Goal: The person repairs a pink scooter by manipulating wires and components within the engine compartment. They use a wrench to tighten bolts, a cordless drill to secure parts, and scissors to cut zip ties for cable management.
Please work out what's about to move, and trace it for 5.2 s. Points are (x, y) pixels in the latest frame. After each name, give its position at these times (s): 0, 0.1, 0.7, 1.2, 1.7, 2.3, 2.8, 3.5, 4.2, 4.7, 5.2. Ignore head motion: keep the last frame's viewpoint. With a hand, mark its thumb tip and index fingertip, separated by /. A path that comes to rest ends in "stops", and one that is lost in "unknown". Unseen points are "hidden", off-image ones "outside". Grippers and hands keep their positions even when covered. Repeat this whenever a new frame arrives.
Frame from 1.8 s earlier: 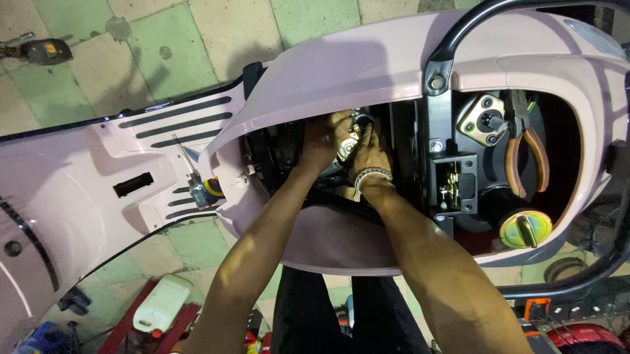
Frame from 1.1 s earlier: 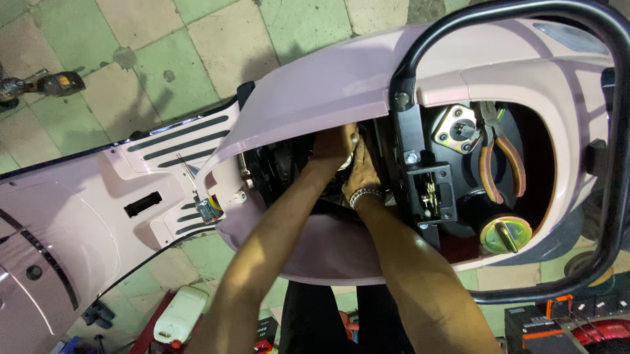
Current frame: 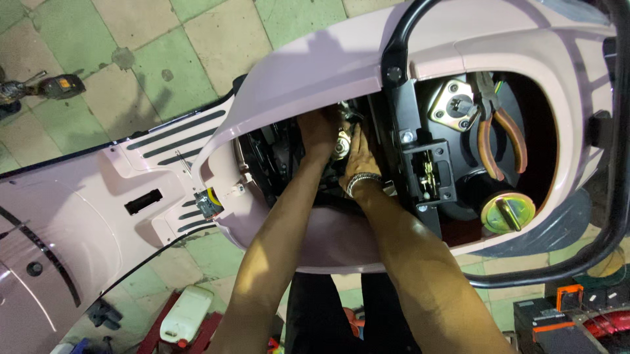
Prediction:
orange-handled pliers: (495, 122) (495, 122) (495, 122) (495, 122) (495, 122) (495, 122) (495, 122) (495, 122) (302, 208) (201, 253) (214, 168)
silver combination wrench: hidden hidden hidden hidden hidden hidden hidden hidden (248, 226) (185, 243) (205, 159)
left hand: (338, 105)/(331, 102) (342, 118)/(335, 108) (349, 137)/(349, 131) (347, 115)/(342, 117) (338, 98)/(337, 94) (342, 144)/(345, 128) (356, 127)/(351, 123) (349, 107)/(348, 103) (253, 197)/(268, 224) (190, 251)/(205, 247) (214, 160)/(219, 159)

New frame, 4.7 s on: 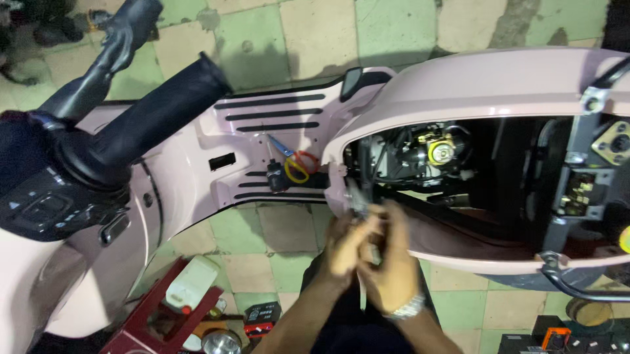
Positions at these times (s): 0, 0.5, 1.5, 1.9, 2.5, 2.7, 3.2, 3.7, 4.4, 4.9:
orange-handled pliers: (364, 221) (303, 145) (309, 129) stops
black cordless drill: (287, 178) (287, 178) (268, 205) (343, 293) (445, 245) (450, 235) (448, 223) (451, 225) (453, 227) (456, 230)
silver combination wrench: (354, 208) (296, 135) hidden hidden hidden hidden hidden hidden hidden hidden
left hand: (364, 216)/(374, 216) (306, 138)/(309, 138) (269, 212)/(256, 212) (351, 321)/(322, 277) (415, 182)/(412, 151) (422, 181)/(417, 153) (429, 172)/(428, 150) (428, 174)/(426, 150) (419, 170)/(422, 150) (415, 171)/(418, 151)
right hand: (368, 256)/(394, 203) (303, 241)/(306, 212) (295, 261)/(295, 228) (375, 300)/(376, 248) (430, 226)/(431, 224) (433, 220)/(436, 218) (431, 213)/(428, 211) (432, 213)/(432, 211) (434, 214)/(434, 212) (439, 216)/(443, 213)

